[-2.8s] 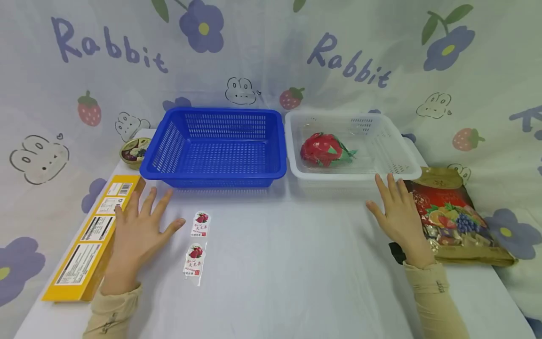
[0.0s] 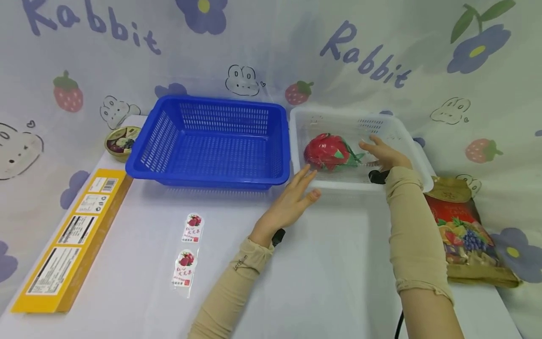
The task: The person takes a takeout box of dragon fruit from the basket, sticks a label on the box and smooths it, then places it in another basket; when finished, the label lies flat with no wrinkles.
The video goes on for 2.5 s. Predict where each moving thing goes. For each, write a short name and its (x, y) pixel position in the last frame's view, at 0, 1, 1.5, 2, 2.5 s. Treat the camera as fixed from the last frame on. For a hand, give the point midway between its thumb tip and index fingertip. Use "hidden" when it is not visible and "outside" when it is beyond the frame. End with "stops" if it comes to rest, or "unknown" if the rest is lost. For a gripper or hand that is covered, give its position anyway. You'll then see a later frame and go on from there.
clear takeout box of dragon fruit: (340, 150) (338, 147) (343, 141) (348, 143) (359, 136)
right hand: (363, 137) (369, 130) (374, 125) (378, 125) (404, 120)

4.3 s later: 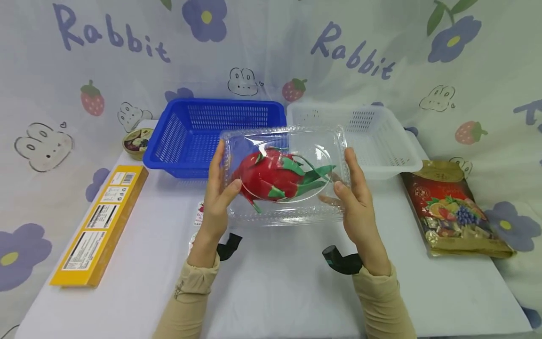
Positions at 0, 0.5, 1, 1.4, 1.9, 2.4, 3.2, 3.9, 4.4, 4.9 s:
clear takeout box of dragon fruit: (285, 175) (280, 197) (280, 216) (278, 223) stops
dragon fruit label sticker: (193, 245) (193, 245) (193, 245) (193, 245) (193, 245) (193, 245) hidden hidden (203, 228) (205, 226)
label backing strip with a spare sticker: (197, 226) (197, 226) (197, 226) (197, 226) (197, 226) (197, 226) (202, 220) (205, 225) (208, 220) (206, 218)
left hand: (225, 161) (227, 184) (238, 203) (239, 212) (237, 215) (231, 210) (189, 223) (193, 235) (194, 218) (199, 213)
right hand: (340, 166) (330, 192) (320, 213) (316, 220) stops

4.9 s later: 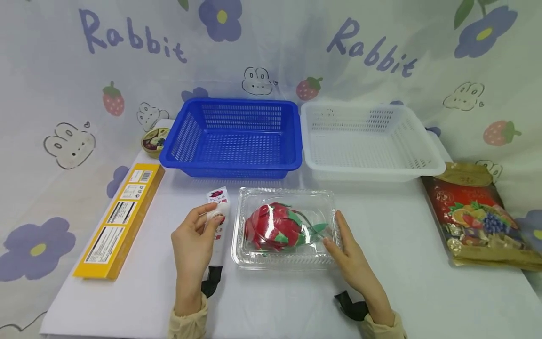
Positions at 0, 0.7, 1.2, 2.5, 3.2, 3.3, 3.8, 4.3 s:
dragon fruit label sticker: (217, 226) (271, 235) (307, 242) (313, 248) (302, 215) (302, 215) (290, 213) (291, 218)
label backing strip with a spare sticker: (218, 218) (277, 221) (313, 222) (326, 211) (362, 227) (360, 230) stops
left hand: (212, 213) (274, 217) (310, 233) (314, 233) (299, 208) (298, 207) (285, 208) (287, 213)
right hand: (327, 226) (320, 218) (318, 215) (332, 203) (362, 210) (360, 214) (356, 222) (353, 222)

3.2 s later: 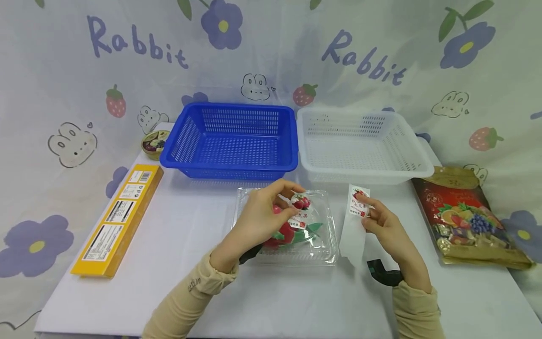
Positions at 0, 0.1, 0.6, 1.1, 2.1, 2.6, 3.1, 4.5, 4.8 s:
dragon fruit label sticker: (298, 210) (297, 210) (286, 210) (287, 215) (291, 218) (285, 218) (282, 214) stops
left hand: (295, 204) (294, 204) (281, 205) (284, 210) (284, 236) (284, 235) (277, 216) (274, 211) (265, 211)
right hand: (355, 209) (354, 213) (349, 221) (347, 221) (288, 244) (288, 241) (285, 232) (284, 211) (295, 210)

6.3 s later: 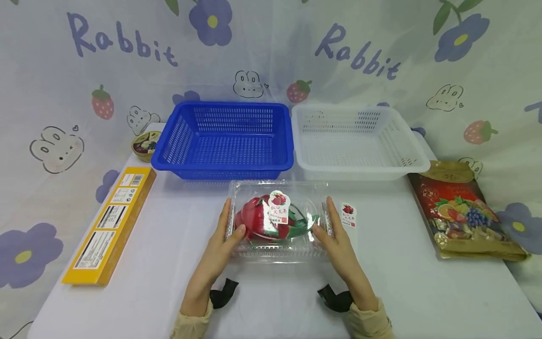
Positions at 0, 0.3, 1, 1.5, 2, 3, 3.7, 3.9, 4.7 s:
clear takeout box of dragon fruit: (279, 220) (271, 214) (253, 182) (244, 152) (239, 131) (239, 115) (237, 131) (236, 132) (238, 138)
dragon fruit label sticker: (279, 207) (270, 202) (249, 168) (239, 136) (234, 112) (239, 103) (236, 118) (233, 121) (235, 127)
left hand: (231, 212) (219, 202) (192, 166) (183, 138) (180, 113) (195, 99) (197, 116) (195, 122) (196, 137)

